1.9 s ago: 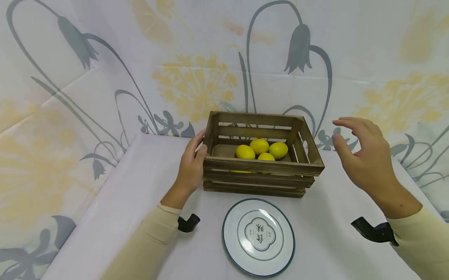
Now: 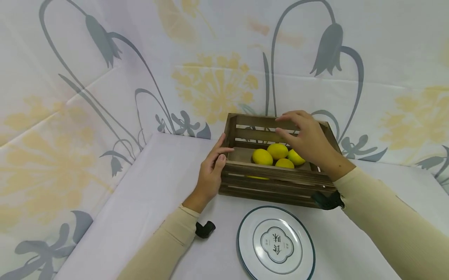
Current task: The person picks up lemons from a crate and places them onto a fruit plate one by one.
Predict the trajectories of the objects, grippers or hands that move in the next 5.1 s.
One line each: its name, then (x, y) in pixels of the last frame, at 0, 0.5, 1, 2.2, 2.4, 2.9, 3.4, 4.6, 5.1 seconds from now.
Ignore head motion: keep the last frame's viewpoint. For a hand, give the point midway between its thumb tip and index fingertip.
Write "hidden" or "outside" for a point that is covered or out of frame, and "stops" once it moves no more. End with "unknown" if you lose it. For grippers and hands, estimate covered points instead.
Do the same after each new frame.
yellow lemon: (257, 177) (257, 177) (257, 177) (257, 177) (257, 177) (257, 177) (254, 175) (253, 160) (252, 152)
right hand: (278, 127) (268, 127) (265, 128) (256, 161) (257, 163) (258, 165) (259, 169) (256, 159) (254, 152)

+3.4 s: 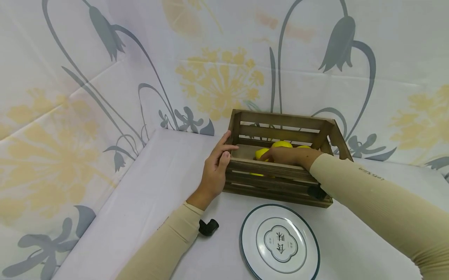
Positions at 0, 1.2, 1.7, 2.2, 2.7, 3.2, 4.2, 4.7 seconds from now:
yellow lemon: (258, 173) (257, 158) (256, 151) (260, 136) (270, 138) (285, 167) (282, 200) (281, 208)
left hand: (235, 150) (236, 150) (236, 150) (235, 150) (235, 152) (236, 148) (231, 140) (230, 139)
right hand: (263, 167) (260, 158) (258, 150) (264, 135) (274, 139) (290, 167) (288, 199) (284, 205)

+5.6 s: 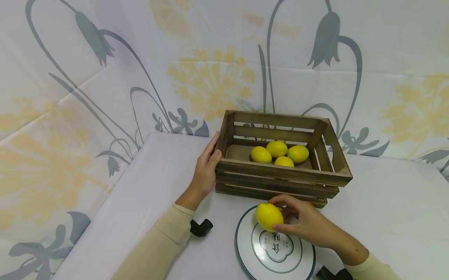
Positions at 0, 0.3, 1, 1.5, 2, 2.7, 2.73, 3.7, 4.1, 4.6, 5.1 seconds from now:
right hand: (272, 214) (272, 215) (271, 215) (270, 215) (270, 215) (274, 209) (274, 208) (294, 193) (292, 169) (288, 142) (283, 118)

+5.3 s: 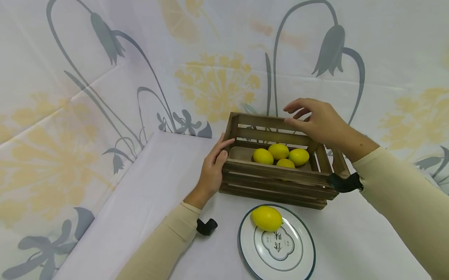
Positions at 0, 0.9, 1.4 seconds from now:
right hand: (285, 117) (278, 120) (279, 123)

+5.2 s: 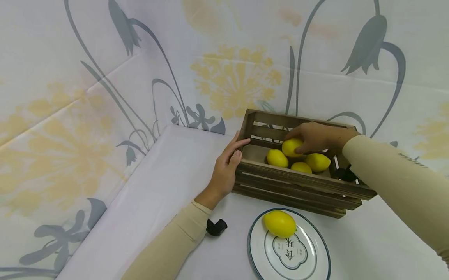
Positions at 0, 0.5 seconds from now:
yellow lemon: (293, 147) (297, 138)
right hand: (290, 147) (294, 137)

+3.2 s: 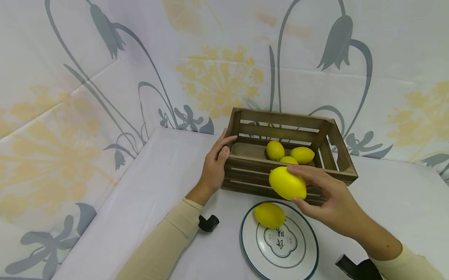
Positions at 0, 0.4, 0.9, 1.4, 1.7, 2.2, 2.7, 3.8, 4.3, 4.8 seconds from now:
yellow lemon: (288, 184) (286, 191) (287, 198) (287, 202) (288, 202) (285, 206) (283, 208) (280, 212) (278, 216) (278, 216)
left hand: (234, 141) (234, 142) (235, 141) (234, 143) (236, 145) (238, 147) stops
right hand: (293, 186) (290, 194) (290, 199) (289, 203) (290, 202) (286, 206) (284, 208) (281, 212) (289, 201) (305, 190)

